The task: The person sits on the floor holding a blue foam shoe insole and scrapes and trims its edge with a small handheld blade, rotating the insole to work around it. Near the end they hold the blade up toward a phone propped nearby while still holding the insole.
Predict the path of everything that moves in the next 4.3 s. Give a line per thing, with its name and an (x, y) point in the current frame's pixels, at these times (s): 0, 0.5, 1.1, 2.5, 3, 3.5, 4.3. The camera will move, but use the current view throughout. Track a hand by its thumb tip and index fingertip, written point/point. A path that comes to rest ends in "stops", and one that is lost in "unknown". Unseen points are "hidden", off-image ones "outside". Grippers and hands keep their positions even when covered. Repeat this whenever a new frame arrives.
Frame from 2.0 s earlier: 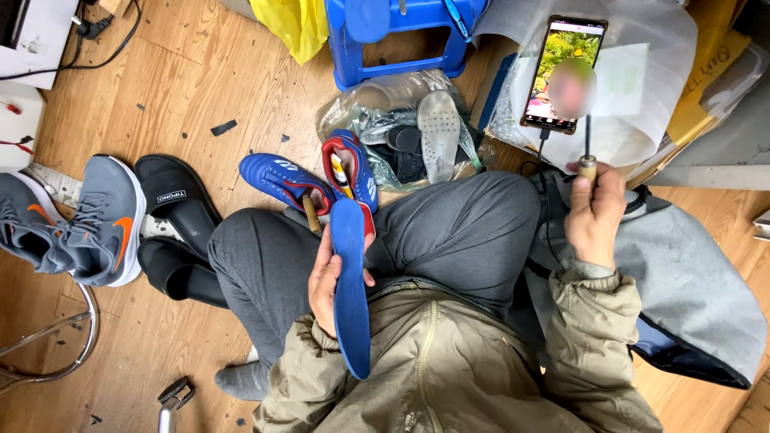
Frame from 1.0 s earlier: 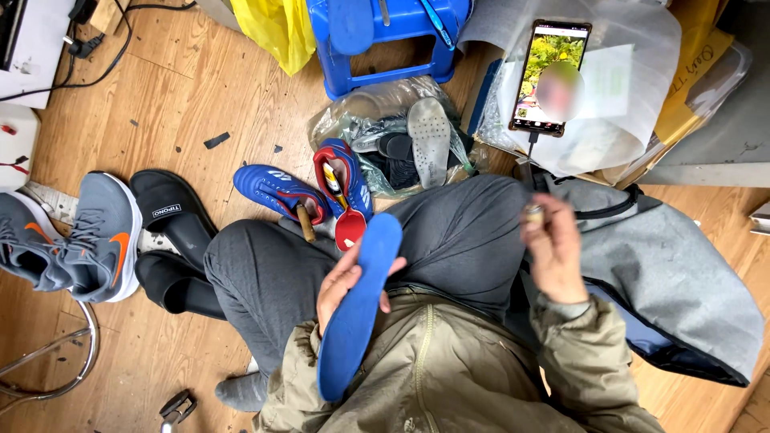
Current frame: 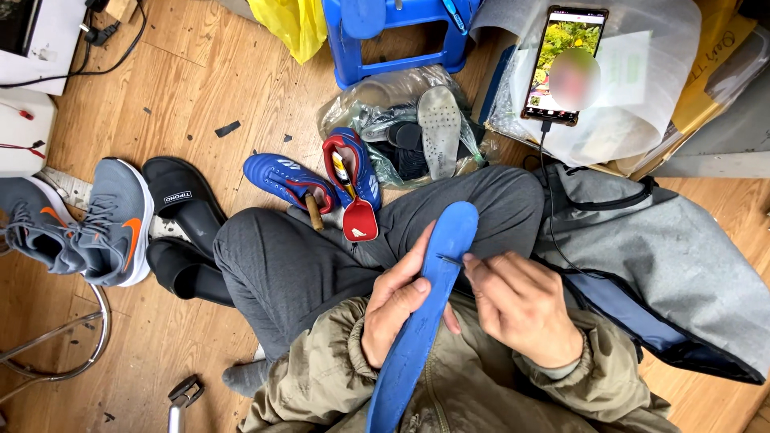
blue foam insole: (420, 320) (419, 319) (415, 318) (354, 320) (360, 318) (380, 308) (397, 310)
wooden-handled blade tool: (469, 265) (475, 256) (461, 278) (606, 75) (616, 138) (486, 230) (456, 241)
left hand: (425, 286)/(435, 225) (425, 287)/(437, 226) (415, 288)/(432, 226) (353, 285)/(371, 238) (364, 284)/(381, 238) (383, 270)/(402, 229) (398, 278)/(420, 224)
right hand: (476, 271)/(469, 263) (489, 260)/(476, 258) (478, 278)/(466, 271) (609, 85)/(612, 79) (615, 147)/(612, 145) (492, 234)/(487, 228) (471, 239)/(456, 246)

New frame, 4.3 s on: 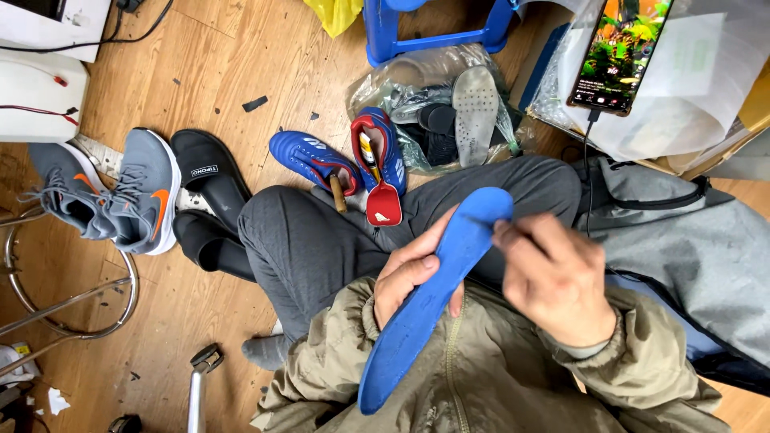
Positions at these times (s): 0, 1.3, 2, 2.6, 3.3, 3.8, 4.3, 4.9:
wooden-handled blade tool: (497, 230) (493, 246) (497, 245) (502, 239) (482, 269) (495, 262) (498, 264) (504, 250)
left hand: (433, 266)/(458, 210) (436, 268)/(464, 211) (435, 269)/(464, 213) (440, 268)/(472, 211) (436, 268)/(471, 218) (437, 264)/(481, 219) (439, 271)/(485, 221) (440, 269)/(480, 216)
right hand: (514, 229)/(497, 235) (506, 244)/(493, 254) (511, 243)/(501, 244) (518, 235)/(504, 242) (499, 280)/(486, 272) (512, 265)/(503, 261) (517, 263)/(508, 263) (524, 253)/(507, 245)

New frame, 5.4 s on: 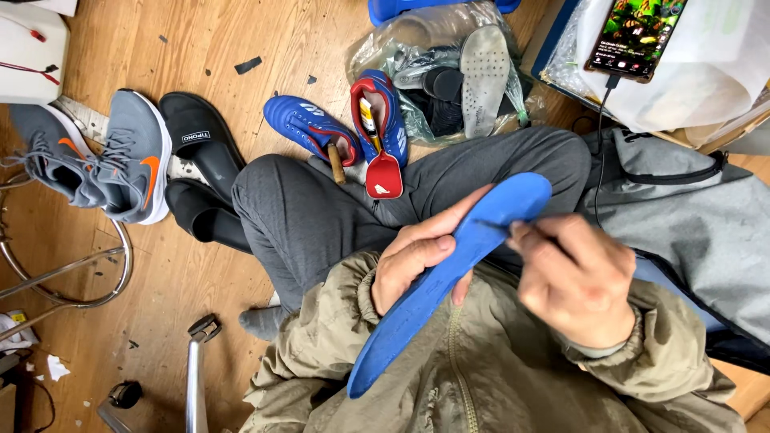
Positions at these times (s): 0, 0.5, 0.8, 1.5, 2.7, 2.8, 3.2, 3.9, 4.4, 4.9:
blue foam insole: (440, 280) (440, 282) (437, 282) (436, 284) (441, 212) (441, 214) (453, 219) (460, 218) (456, 215) (472, 218)
wooden-handled blade tool: (509, 231) (501, 237) (505, 227) (563, 210) (489, 229) (493, 231) (494, 224) (494, 220) (488, 238) (500, 221)
left hand: (444, 250)/(485, 193) (444, 249)/(483, 191) (444, 246)/(478, 188) (442, 253)/(479, 199) (442, 233)/(450, 134) (443, 238)/(449, 138) (457, 246)/(470, 151) (471, 241)/(484, 160) (460, 227)/(467, 144) (484, 235)/(498, 164)
right hand: (528, 231)/(518, 229) (520, 239)/(511, 234) (526, 220)/(512, 232) (568, 206)/(569, 209) (489, 244)/(510, 222) (488, 245)/(520, 237) (491, 237)/(509, 236) (493, 230)/(508, 234) (487, 248)/(500, 255) (498, 231)/(512, 242)

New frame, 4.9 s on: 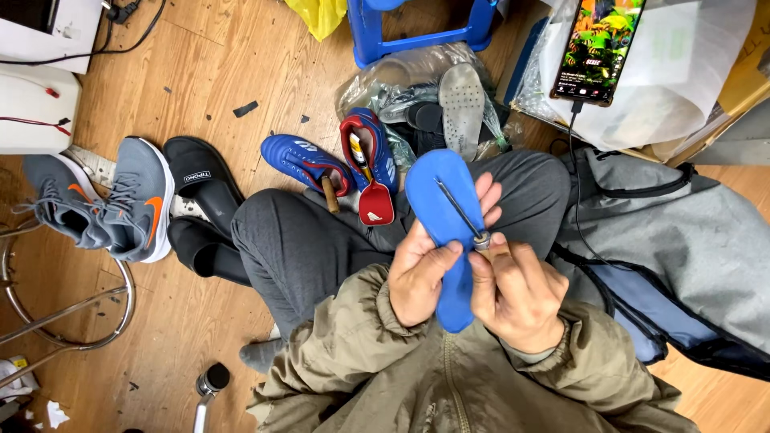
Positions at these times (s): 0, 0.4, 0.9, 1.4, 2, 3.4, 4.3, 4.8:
blue foam insole: (450, 233) (438, 229) (448, 234) (449, 235) (461, 240) (437, 227) (428, 228) (437, 232)
wooden-handled blade tool: (479, 237) (472, 250) (479, 248) (482, 248) (483, 244) (480, 260) (475, 253) (478, 238)
left hand: (462, 249)/(469, 185) (449, 243)/(456, 181) (460, 249)/(461, 190) (462, 252)/(466, 189) (470, 256)/(481, 203) (435, 233)/(442, 179) (428, 242)/(434, 183) (439, 251)/(448, 196)
right hand: (477, 246)/(491, 255) (471, 258)/(485, 265) (481, 255)/(492, 262) (481, 255)/(493, 260) (483, 251)/(496, 259) (483, 268)/(493, 261) (479, 260)/(488, 262) (480, 247)/(488, 255)

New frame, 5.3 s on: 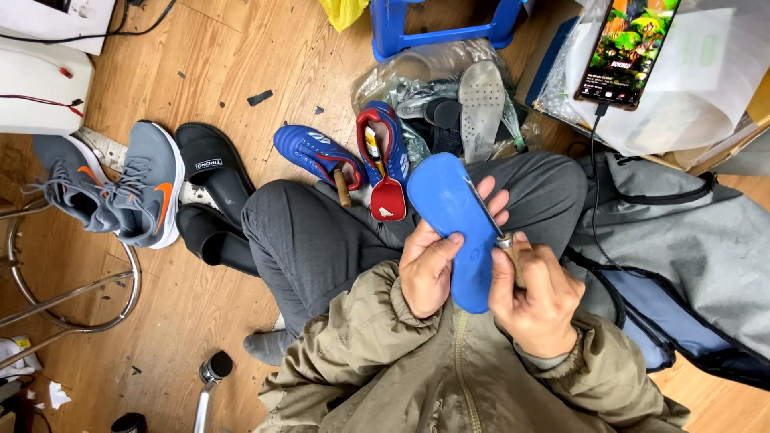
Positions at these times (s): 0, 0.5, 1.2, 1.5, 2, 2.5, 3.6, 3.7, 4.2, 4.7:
blue foam insole: (463, 229) (463, 226) (456, 232) (454, 230) (441, 222) (437, 229) (392, 293) stops
wooden-handled blade tool: (502, 238) (507, 249) (496, 231) (502, 240) (512, 251) (524, 229) (537, 208) (515, 229) stops
left hand: (464, 245)/(473, 190) (458, 239)/(468, 183) (449, 242)/(459, 188) (444, 240)/(463, 188) (434, 226)/(443, 178) (427, 226)/(439, 201) (418, 226)/(463, 238) (420, 229)/(454, 261) stops
right hand: (502, 247)/(512, 253) (505, 259)/(521, 260) (496, 241)/(504, 241) (503, 255)/(520, 254) (511, 265)/(528, 251) (530, 243)/(529, 222) (571, 214)/(530, 204) (535, 224)/(505, 227) (545, 221)/(508, 225) (551, 225)/(511, 229)

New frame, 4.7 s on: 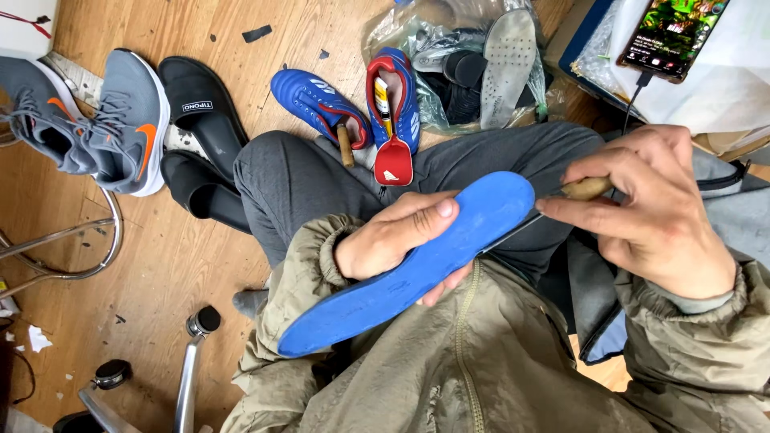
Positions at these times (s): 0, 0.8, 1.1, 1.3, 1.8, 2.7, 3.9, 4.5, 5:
blue foam insole: (411, 274) (415, 272) (417, 268) (420, 273) (427, 263) (436, 251) (442, 254) (390, 240) (387, 238)
wooden-handled blade tool: (549, 206) (564, 187) (564, 183) (545, 199) (541, 209) (512, 207) (507, 210) (717, 19) (759, 8)
left hand: (449, 205)/(478, 244) (448, 197)/(491, 223) (447, 194)/(485, 224) (450, 199)/(488, 230) (443, 186)/(482, 229) (446, 174)/(500, 217) (449, 181)/(499, 211) (386, 169)/(439, 188) (383, 171)/(432, 197)
right hand: (588, 207)/(543, 208) (605, 188)/(558, 187) (599, 188)/(556, 182) (583, 191)/(541, 203) (573, 204)/(534, 208) (538, 215)/(514, 200) (532, 214)/(516, 205) (730, 32)/(733, 32) outside/(764, 29)

